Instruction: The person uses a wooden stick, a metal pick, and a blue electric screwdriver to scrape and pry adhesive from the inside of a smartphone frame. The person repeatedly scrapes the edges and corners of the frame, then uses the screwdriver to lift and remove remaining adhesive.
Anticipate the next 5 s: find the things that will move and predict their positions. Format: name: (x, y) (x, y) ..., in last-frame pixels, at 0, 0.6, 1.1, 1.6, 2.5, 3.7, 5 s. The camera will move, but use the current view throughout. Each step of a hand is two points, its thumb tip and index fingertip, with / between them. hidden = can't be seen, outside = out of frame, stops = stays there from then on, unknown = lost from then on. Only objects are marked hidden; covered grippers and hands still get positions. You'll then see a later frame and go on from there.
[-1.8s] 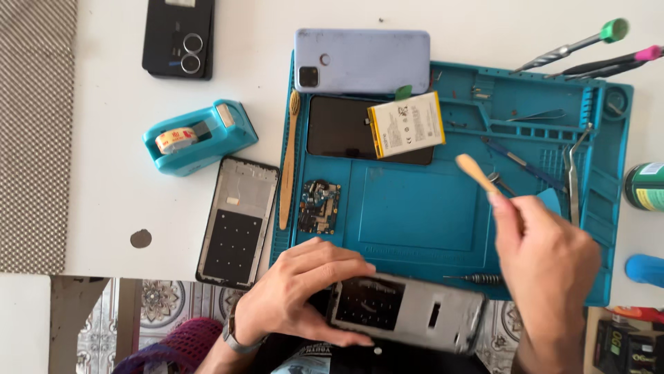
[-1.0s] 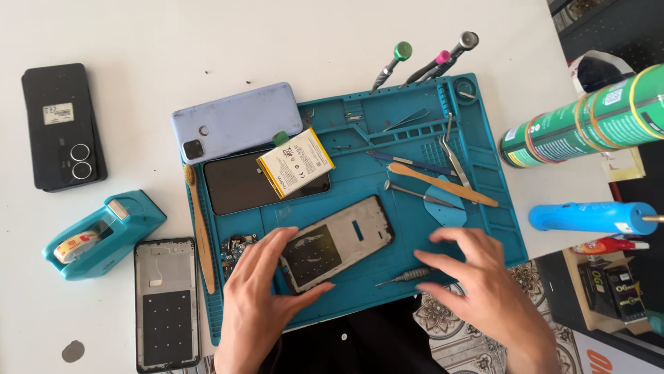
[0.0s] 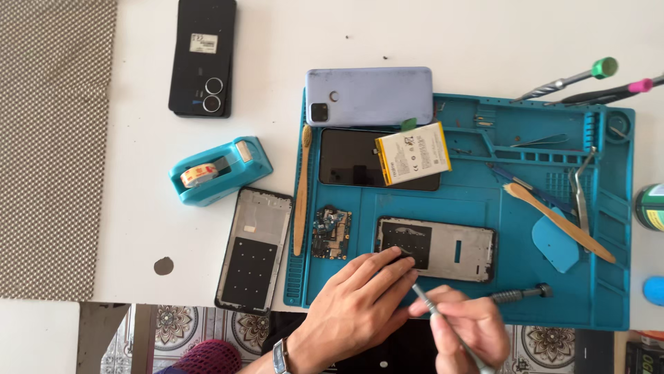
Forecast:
slim silver screwdriver: (451, 330) (446, 278) (440, 262) (440, 260) (433, 269) (440, 251) (431, 237)
left hand: (410, 312)/(413, 271) (413, 308)/(410, 262) (416, 307)/(412, 253) unknown
right hand: (447, 316)/(452, 309) (429, 261)/(430, 245) (424, 245)/(423, 227) (423, 245)/(421, 226) (406, 242)/(420, 244) (411, 236)/(419, 236) (401, 237)/(405, 237)

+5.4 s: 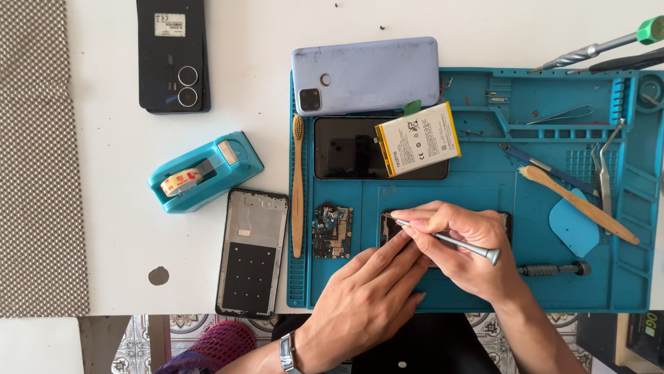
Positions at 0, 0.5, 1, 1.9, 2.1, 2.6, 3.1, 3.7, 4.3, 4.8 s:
phone frame with smudged black pad: (446, 237) (446, 237) (446, 237) (446, 237) (446, 237) (449, 262) (441, 255) (432, 247) stops
slim silver screwdriver: (444, 237) (448, 240) (479, 261) (518, 193) (507, 194) stops
blue electric screwdriver: outside outside outside outside outside outside outside outside (612, 269) (499, 247)
left hand: (419, 299)/(424, 255) (420, 298)/(425, 254) (396, 281)/(383, 258) (408, 296)/(398, 293) (425, 322)/(412, 309) (411, 291)/(379, 243) (414, 278)/(378, 221) (420, 286)/(397, 240) (430, 280)/(405, 232) (428, 267)/(401, 219)
right hand: (414, 231)/(421, 238) (417, 238)/(421, 240) (444, 258)/(451, 263) (502, 199)/(544, 221) (484, 207)/(527, 206) (457, 298)/(453, 235) (426, 283)/(450, 224) outside (576, 266)/(606, 222) (493, 269)/(477, 210)

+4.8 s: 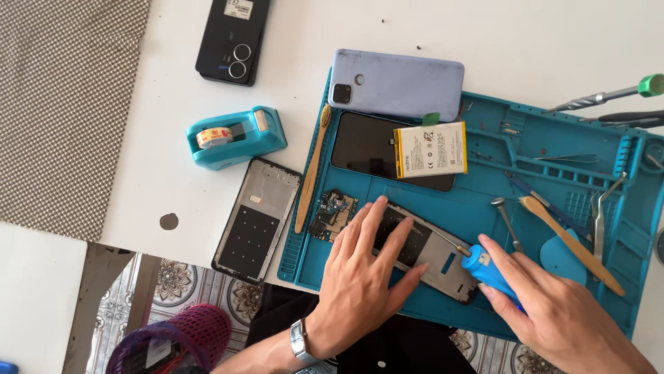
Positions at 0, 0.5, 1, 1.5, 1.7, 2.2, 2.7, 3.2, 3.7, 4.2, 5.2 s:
blue electric screwdriver: (496, 275) (495, 274) (495, 274) (493, 270) (493, 270) (488, 267) stops
left hand: (421, 271)/(405, 219) (418, 266)/(406, 218) (417, 264)/(406, 218) (412, 258)/(405, 225) (412, 266)/(404, 227) stops

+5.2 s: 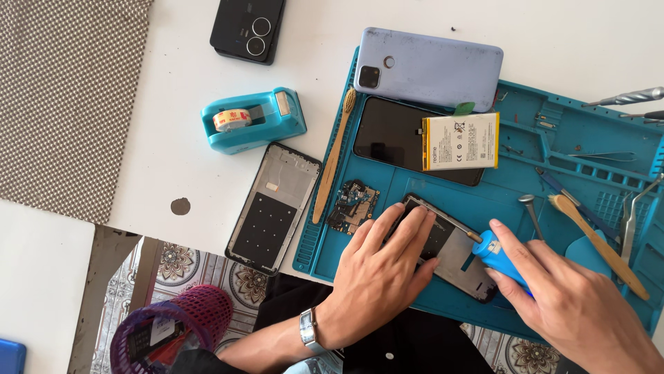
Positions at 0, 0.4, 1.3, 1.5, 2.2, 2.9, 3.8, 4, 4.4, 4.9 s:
blue electric screwdriver: (505, 262) (503, 265) (508, 271) (510, 272) (539, 298) (541, 336) (508, 284) (483, 289) (452, 312) (495, 351)
left hand: (435, 265)/(427, 214) (438, 267)/(429, 215) (434, 264)/(430, 213) (435, 263)/(431, 213) (441, 274)/(430, 209) (447, 273)/(423, 198) (419, 257)/(455, 219) (415, 249)/(414, 219) (428, 274)/(418, 238) (451, 318)/(463, 271)
right hand: (500, 285)/(496, 223) (497, 286)/(496, 225) (496, 292)/(498, 230) (498, 292)/(500, 232) (521, 310)/(535, 254) (521, 345)/(538, 291) (467, 306)/(514, 247) (445, 303)/(491, 261) (415, 313)/(463, 293) (502, 342)/(493, 307)

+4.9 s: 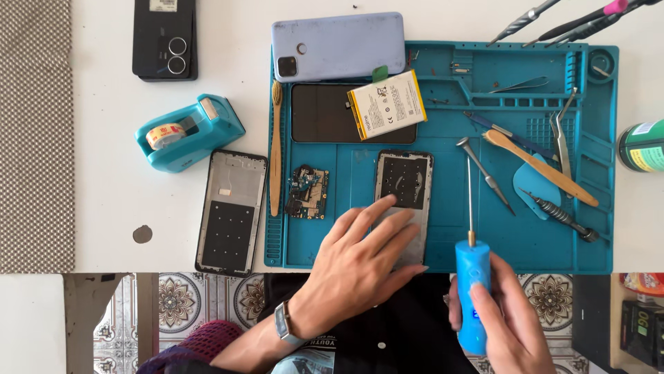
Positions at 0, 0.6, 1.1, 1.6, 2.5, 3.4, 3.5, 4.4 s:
blue electric screwdriver: (474, 297) (452, 340) (441, 335) (431, 333) (433, 331) (451, 324) (451, 322) (455, 315)
left hand: (419, 273)/(417, 225) (429, 280)/(428, 216) (427, 261)/(429, 211) (418, 272)/(427, 209) (418, 253)/(430, 210) (417, 239)/(430, 200) (417, 241)/(429, 200) (423, 233)/(429, 195)
right hand: (477, 287)/(465, 259) (453, 319)/(448, 302) (442, 306)/(437, 294) (434, 308)/(428, 290) (434, 303)/(430, 285) (453, 296)/(441, 280) (454, 291)/(443, 278) (456, 284)/(443, 270)

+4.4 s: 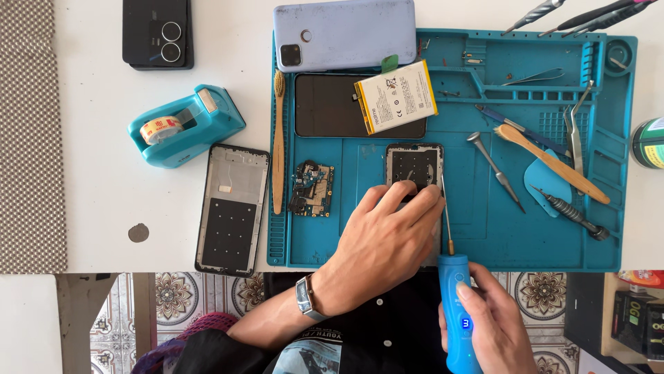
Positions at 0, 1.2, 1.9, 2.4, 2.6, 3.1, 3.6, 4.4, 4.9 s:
blue electric screwdriver: (459, 312) (462, 302) (480, 291) (489, 278) (485, 280) stops
left hand: (430, 232)/(437, 193) (432, 226)/(436, 190) (444, 228)/(437, 187) (439, 218)/(434, 172) (437, 215)/(438, 169) (435, 211)/(435, 167) stops
right hand: (460, 280)/(446, 265) (462, 269)/(452, 258) (480, 266)/(471, 250) (479, 254)/(472, 238) (478, 254)/(472, 240) (473, 252)/(470, 235) stops

